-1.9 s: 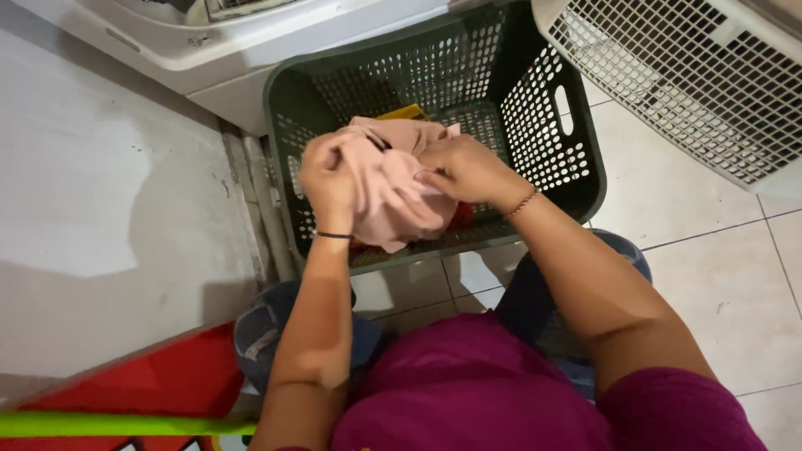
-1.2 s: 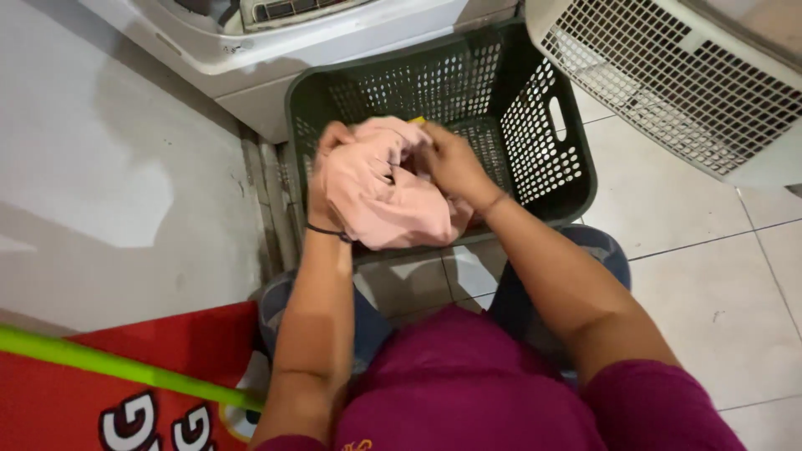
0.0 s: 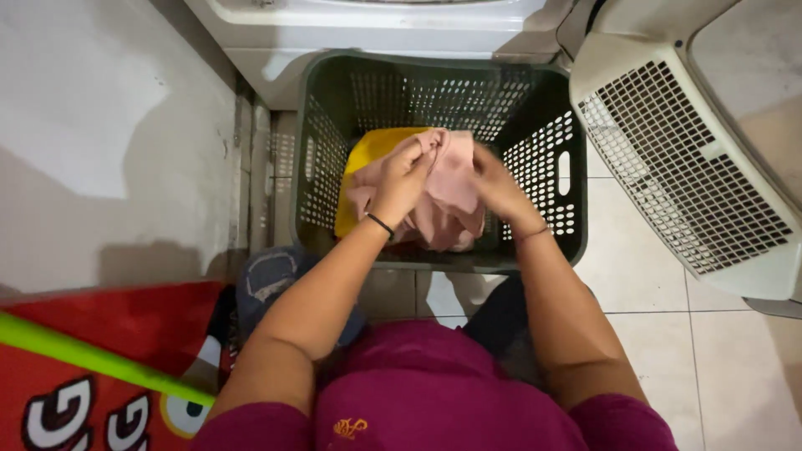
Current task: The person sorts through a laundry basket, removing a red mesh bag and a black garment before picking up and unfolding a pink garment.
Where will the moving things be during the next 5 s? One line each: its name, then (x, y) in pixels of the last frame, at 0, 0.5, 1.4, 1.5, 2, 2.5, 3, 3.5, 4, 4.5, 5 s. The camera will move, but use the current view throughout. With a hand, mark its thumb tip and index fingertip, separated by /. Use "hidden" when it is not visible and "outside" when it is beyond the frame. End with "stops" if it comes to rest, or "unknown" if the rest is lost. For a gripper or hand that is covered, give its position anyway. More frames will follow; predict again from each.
pink garment: (439, 188) (442, 179) (431, 185) (446, 184) (479, 176) (461, 167) (421, 176) (419, 173) (429, 180) (424, 179) (428, 166)
left hand: (435, 152)/(438, 146) (402, 132)/(407, 143) (382, 120)/(390, 113) (413, 140)/(402, 122) (459, 211)/(444, 187) (407, 144)/(416, 141) (386, 129)/(408, 123) (382, 132)/(400, 121) (373, 132)/(414, 133) (337, 124)/(418, 123) (315, 107)/(385, 97)
right hand: (458, 166)/(455, 145) (516, 151)/(505, 148) (488, 150)/(480, 153) (498, 144)/(488, 147) (528, 137)/(511, 135) (532, 136)/(531, 136) (431, 218)/(429, 203) (428, 202)/(437, 161) (424, 207)/(418, 177) (442, 180)/(428, 165) (510, 141)/(510, 138)

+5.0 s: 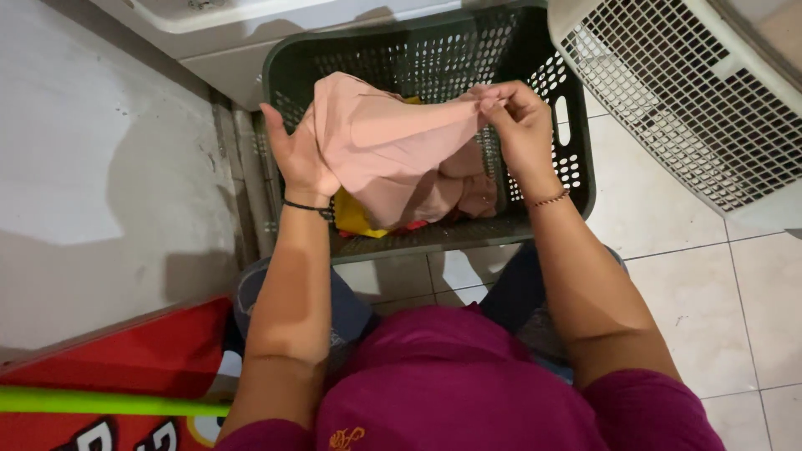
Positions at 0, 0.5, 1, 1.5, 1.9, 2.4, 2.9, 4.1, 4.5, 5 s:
pink garment: (399, 148) (398, 146) (393, 156) (400, 169) (415, 176) (474, 165) (465, 181) (437, 160) (430, 159) (403, 160)
left hand: (260, 108)/(339, 80) (251, 107)/(331, 78) (268, 106)/(347, 84) (350, 120)/(371, 115) (408, 146)/(416, 123) (409, 180)/(420, 132) (454, 189)/(457, 173) (413, 168)/(408, 142) (386, 133)/(395, 122) (368, 119)/(381, 107)
right hand: (484, 104)/(484, 101) (532, 84)/(547, 83) (445, 151)/(441, 111) (439, 172)/(439, 159) (434, 151)/(434, 141) (541, 129)/(527, 126) (497, 147)/(474, 147) (482, 113)/(461, 107) (484, 110)/(492, 109) (409, 176)/(410, 154)

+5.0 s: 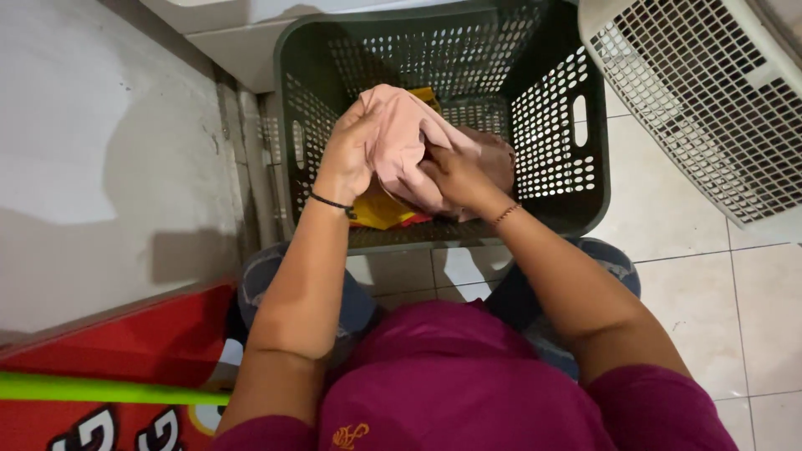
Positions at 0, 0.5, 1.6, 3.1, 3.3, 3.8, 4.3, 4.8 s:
pink garment: (414, 150) (408, 147) (401, 141) (395, 143) (400, 142) (419, 140) (410, 141) (392, 137)
left hand: (381, 106)/(395, 94) (369, 104)/(379, 91) (362, 122)/(362, 84) (319, 120)/(322, 91) (307, 112)/(311, 84) (326, 116)/(338, 102) (309, 107)/(330, 97) (276, 114)/(298, 97)
right hand: (419, 166)/(421, 144) (415, 188)/(411, 161) (442, 150)/(443, 141) (481, 134)/(480, 128) (497, 126)/(496, 123) (527, 118)/(522, 115) (509, 117)/(499, 119) (532, 104)/(527, 111)

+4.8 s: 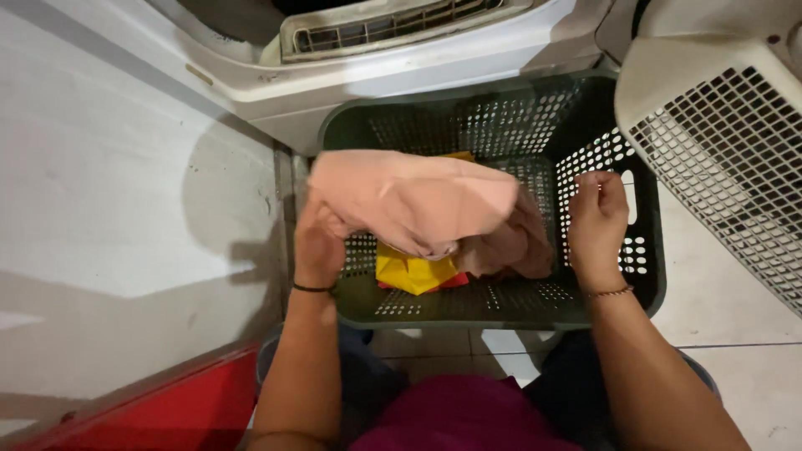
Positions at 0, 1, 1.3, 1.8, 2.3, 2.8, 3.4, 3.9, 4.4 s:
pink garment: (432, 207) (477, 206) (470, 213) (469, 208) (464, 213) (422, 190) (418, 245) (427, 230) (481, 189)
left hand: (322, 190)/(344, 168) (447, 233)/(433, 208) (399, 192)/(409, 190) (398, 206)/(404, 190) (425, 230)/(426, 218) (294, 222)/(293, 200) (314, 257)/(346, 257) (390, 211)/(412, 203) (429, 202)/(405, 156)
right hand: (582, 177)/(577, 183) (510, 217)/(507, 212) (529, 212)/(528, 205) (563, 193)/(558, 195) (505, 210)/(511, 171) (541, 185)/(532, 171) (456, 274)/(459, 216) (466, 266)/(464, 210) (529, 170)/(517, 167)

